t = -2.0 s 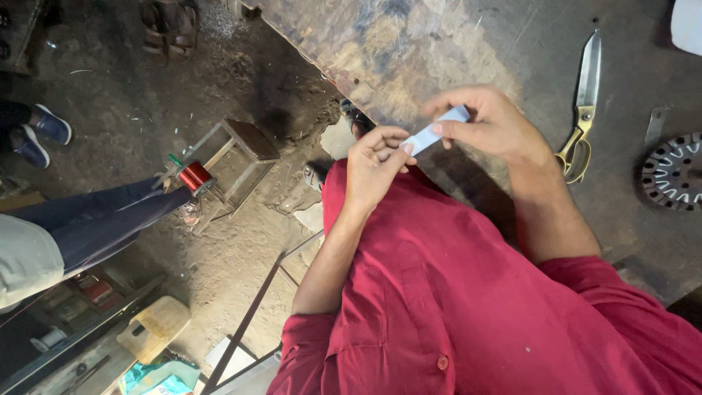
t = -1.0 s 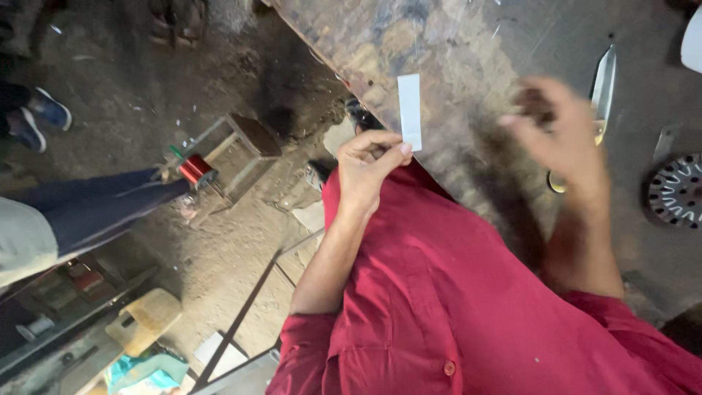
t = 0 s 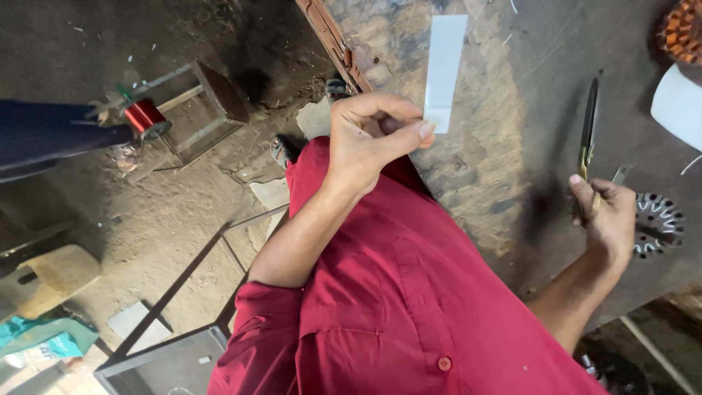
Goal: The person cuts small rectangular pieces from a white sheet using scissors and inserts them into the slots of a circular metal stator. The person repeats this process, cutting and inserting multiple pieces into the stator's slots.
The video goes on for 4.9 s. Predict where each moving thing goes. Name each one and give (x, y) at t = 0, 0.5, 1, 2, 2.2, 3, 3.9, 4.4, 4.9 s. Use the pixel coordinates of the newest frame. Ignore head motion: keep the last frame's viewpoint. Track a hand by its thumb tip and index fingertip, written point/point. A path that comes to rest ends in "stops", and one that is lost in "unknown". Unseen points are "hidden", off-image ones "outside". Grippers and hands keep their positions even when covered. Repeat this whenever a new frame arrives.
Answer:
gold-handled scissors: (585, 159) (524, 66) (450, 154) (406, 164) (404, 163) (403, 159) (405, 161) (399, 148) (406, 148)
white paper strip: (444, 71) (447, 72) (434, 61) (416, 62) (414, 62) (409, 65) (401, 62) (417, 76) (417, 74)
left hand: (424, 127)/(418, 115) (425, 132)/(418, 119) (411, 116)/(405, 105) (399, 107)/(392, 102) (398, 108)/(390, 101) (396, 106)/(390, 97) (390, 86)/(383, 79) (404, 110)/(400, 107) (402, 103)/(396, 89)
right hand: (571, 179)/(568, 198) (504, 156)/(488, 115) (478, 217)/(452, 184) (447, 224)/(428, 192) (446, 222)/(427, 191) (421, 203)/(424, 190) (419, 200)/(426, 190) (426, 204)/(426, 180) (419, 193)/(428, 182)

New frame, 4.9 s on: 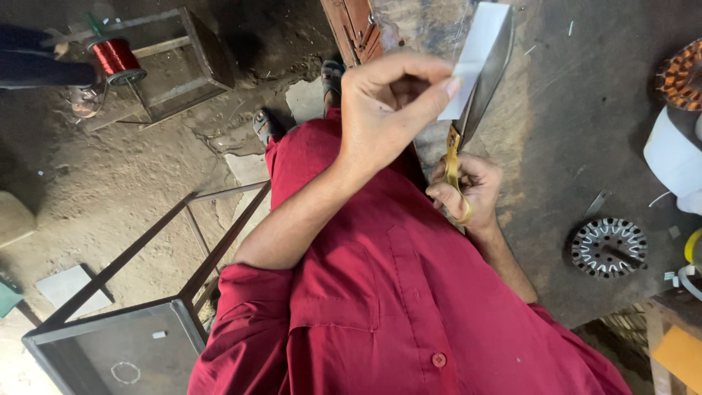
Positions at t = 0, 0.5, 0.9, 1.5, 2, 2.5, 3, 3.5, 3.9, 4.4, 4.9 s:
gold-handled scissors: (455, 134) (451, 137) (455, 140) (448, 145) (443, 136) (452, 129) (442, 147) (421, 143) (421, 138) (487, 127) (455, 146)
white paper strip: (474, 59) (464, 68) (467, 85) (459, 91) (443, 83) (445, 106) (389, 98) (378, 100) (367, 100) (432, 82) (442, 72)
left hand: (449, 88)/(448, 71) (446, 78)/(443, 60) (449, 93)/(447, 79) (443, 94)/(442, 84) (432, 85)/(429, 78) (436, 104)/(431, 98) (386, 96)/(401, 74) (376, 95)/(389, 81) (365, 95)/(379, 82) (418, 77)/(430, 64) (409, 101)/(416, 89)
right hand: (432, 186)/(438, 176) (431, 187)/(435, 177) (447, 193)/(437, 173) (421, 176)/(431, 178) (423, 173)/(430, 174) (438, 163)/(434, 158) (486, 184)/(445, 184) (469, 184)/(424, 183) (434, 177)/(427, 182) (480, 157)/(477, 172) (454, 173)/(456, 189)

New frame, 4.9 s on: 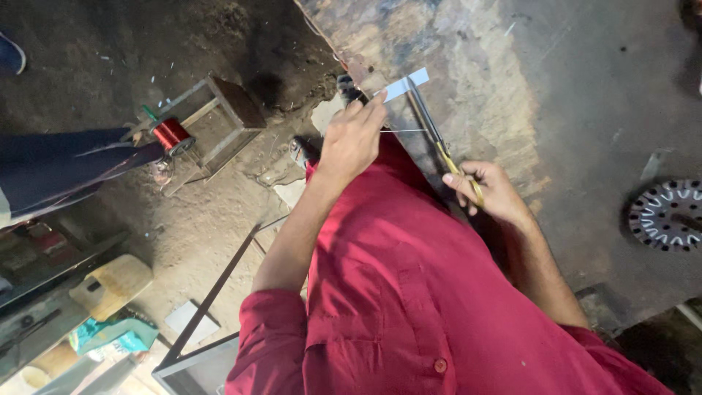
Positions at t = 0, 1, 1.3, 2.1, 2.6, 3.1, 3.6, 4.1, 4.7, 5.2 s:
gold-handled scissors: (442, 149) (418, 160) (415, 159) (416, 160) (415, 176) (402, 167) (405, 172) (440, 152) (439, 160) (426, 169)
white paper strip: (404, 86) (377, 111) (376, 108) (373, 109) (371, 105) (372, 106) (380, 105) (396, 97) (401, 95) (388, 110)
left hand: (378, 123)/(380, 111) (355, 125)/(350, 115) (357, 126)/(351, 118) (353, 123)/(350, 117) (353, 117)/(350, 112) (354, 118)/(351, 113) (357, 121)/(355, 117) (401, 126)/(402, 113) (388, 131)/(391, 110) (357, 133)/(357, 128)
right hand: (446, 177)/(455, 192) (424, 189)/(432, 198) (422, 188)/(431, 197) (423, 188)/(432, 197) (433, 200)/(434, 209) (414, 193)/(418, 202) (410, 204)/(423, 209) (442, 182)/(451, 196) (444, 188)/(457, 204) (432, 195)/(444, 208)

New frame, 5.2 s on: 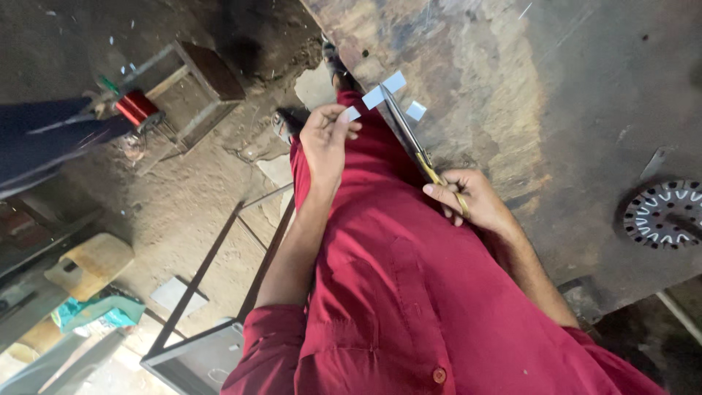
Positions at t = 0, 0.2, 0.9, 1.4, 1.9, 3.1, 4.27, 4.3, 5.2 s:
white paper strip: (384, 90) (382, 95) (382, 98) (377, 90) (384, 88) (381, 90) (368, 97) stops
left hand: (347, 115)/(347, 110) (358, 114)/(357, 103) (362, 110)/(358, 104) (355, 103)/(352, 97) (360, 100)/(358, 96) (371, 124)/(373, 118) (355, 106)/(349, 98) stops
right hand: (427, 189)/(439, 202) (425, 190)/(438, 202) (421, 192)/(431, 203) (443, 194)/(439, 202) (424, 187)/(428, 198) (431, 189)/(444, 201) (427, 192)/(435, 204) (429, 193)/(435, 204) (418, 189)/(423, 200)

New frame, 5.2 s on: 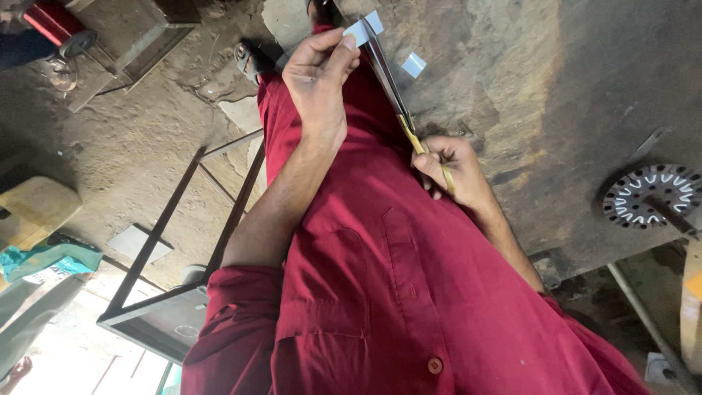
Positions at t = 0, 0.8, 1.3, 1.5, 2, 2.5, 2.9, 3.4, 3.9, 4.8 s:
gold-handled scissors: (405, 123) (496, 90) (574, 35) stops
white paper strip: (365, 29) outside stops
small white paper piece: (414, 65) (414, 65) (414, 65) (467, 3) (479, 44) (488, 76) (495, 97) (546, 140) (620, 173) (640, 204)
small white paper piece: hidden (365, 46) (370, 77) (351, 53) (336, 50) (348, 48) (462, 94) (532, 128) (562, 114) (613, 91)
left hand: (347, 42)/(342, 32) (355, 48)/(352, 41) (364, 76)/(368, 58) (345, 57)/(349, 36) (329, 48)/(331, 29) (349, 41)/(353, 23) (460, 92)/(469, 77) (537, 127)/(540, 122) (608, 153)/(619, 140) (616, 92)/(620, 83)
right hand: (415, 157)/(418, 168) (477, 128)/(486, 138) (479, 23)/outside (429, 56)/(439, 8) (418, 82)/(426, 50) (425, 129)/(432, 112) (483, 93)/(489, 79) (543, 141)/(549, 126) (618, 177)/(629, 168) (646, 209)/(666, 203)

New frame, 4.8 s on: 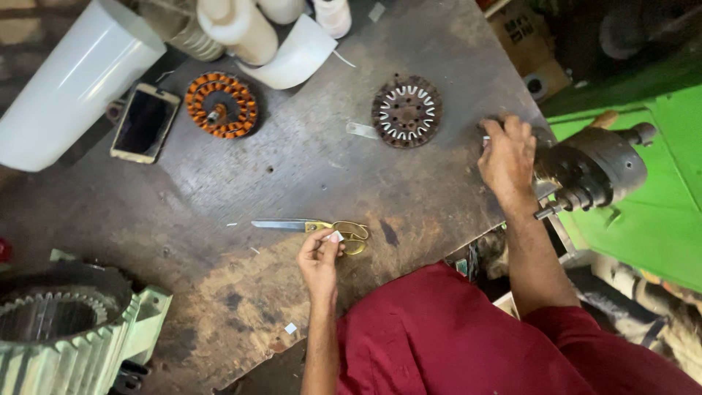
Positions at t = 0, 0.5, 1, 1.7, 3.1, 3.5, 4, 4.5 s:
small white paper piece: (486, 140) hidden hidden (486, 158) (486, 158) (486, 158) hidden hidden
small white paper piece: (336, 237) (311, 251) (304, 249) (306, 251) (301, 247) (301, 244) (302, 245) (311, 281)
curled white sheet: (294, 59) (294, 59) (294, 59) (294, 59) (282, 89) (296, 104) stops
white thread spool: (332, 15) (332, 15) (332, 15) (332, 15) (372, 25) (370, 9) stops
left hand: (335, 237)/(332, 230) (308, 252)/(306, 247) (302, 250)/(299, 244) (303, 252)/(300, 246) (300, 247)/(298, 244) (300, 246)/(298, 243) (302, 246)/(300, 242) (310, 283)/(307, 277)
right hand: (489, 143)/(483, 125) (414, 21)/outside (400, 29)/outside (391, 37)/(394, 6) (341, 85)/(335, 55) (346, 55)/(329, 45) (339, 54)/(327, 44) (335, 52)/(329, 47)

